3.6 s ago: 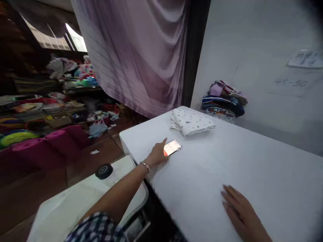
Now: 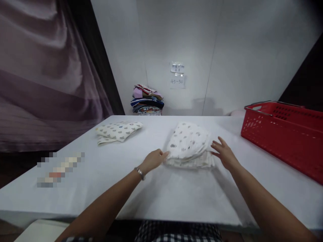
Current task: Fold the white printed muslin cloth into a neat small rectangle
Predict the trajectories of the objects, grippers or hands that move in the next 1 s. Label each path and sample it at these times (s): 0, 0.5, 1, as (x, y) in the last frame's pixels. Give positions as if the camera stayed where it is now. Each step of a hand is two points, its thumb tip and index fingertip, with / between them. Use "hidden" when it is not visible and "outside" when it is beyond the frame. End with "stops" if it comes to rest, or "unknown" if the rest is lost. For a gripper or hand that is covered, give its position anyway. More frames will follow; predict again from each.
white muslin cloth with small plant prints: (190, 145) (187, 154) (171, 163)
left hand: (169, 149)/(166, 155) (184, 156)/(179, 159) (127, 154)/(128, 153)
right hand: (213, 143)/(217, 136) (204, 169)/(202, 160) (210, 168)/(207, 166)

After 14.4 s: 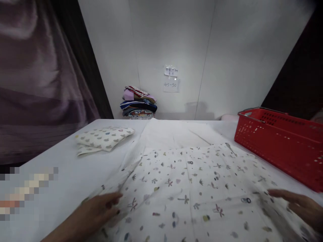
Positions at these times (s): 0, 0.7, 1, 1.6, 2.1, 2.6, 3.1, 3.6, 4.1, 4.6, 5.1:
white muslin cloth with small plant prints: (184, 182) (186, 180) (184, 177) (183, 170) (185, 175) (187, 179) (186, 176) (185, 173) (184, 168) (183, 160) (181, 152)
left hand: (114, 207)/(120, 196) (153, 153)/(154, 150) (154, 153)/(155, 152) (153, 153)/(155, 154) (152, 155)/(154, 155) (151, 154)/(150, 155) (141, 151)/(142, 155) (146, 144)/(147, 146) (146, 126)/(146, 119) (153, 119)/(151, 113) (159, 117)/(153, 109)
right hand: (279, 199)/(268, 193) (216, 150)/(209, 149) (211, 152)/(206, 148) (210, 151)/(205, 147) (215, 151)/(213, 151) (230, 150)/(230, 153) (233, 152)/(232, 152) (230, 147)/(231, 142) (222, 131)/(224, 123) (213, 123)/(216, 117) unknown

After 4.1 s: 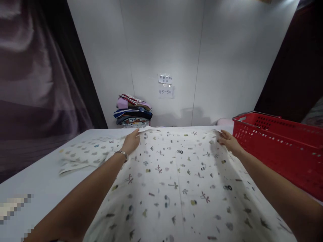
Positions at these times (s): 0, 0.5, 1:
white muslin cloth with small plant prints: (181, 182) (180, 171) (178, 161)
left hand: (139, 136)/(139, 129) (146, 128)/(144, 122) (153, 126)/(147, 118)
right hand: (218, 138)/(220, 130) (209, 130)/(211, 123) unknown

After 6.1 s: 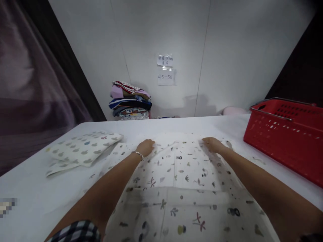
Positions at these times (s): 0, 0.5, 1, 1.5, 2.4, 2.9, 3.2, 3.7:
white muslin cloth with small plant prints: (179, 183) (178, 171) (177, 170) (177, 169) (176, 169) (178, 170) (184, 182) (173, 190)
left hand: (153, 147)/(155, 145) (153, 127)/(153, 128) (154, 132)/(154, 132) (162, 134)/(162, 134) (169, 133)/(168, 131) (167, 132)/(165, 132) (160, 144)/(159, 144) (143, 210)/(146, 212)
right hand: (205, 143)/(202, 141) (204, 133)/(203, 132) (202, 133)/(201, 134) (200, 135)/(199, 135) (192, 133)/(192, 133) (199, 139)/(197, 136) (219, 144)/(218, 143) (277, 204)/(268, 200)

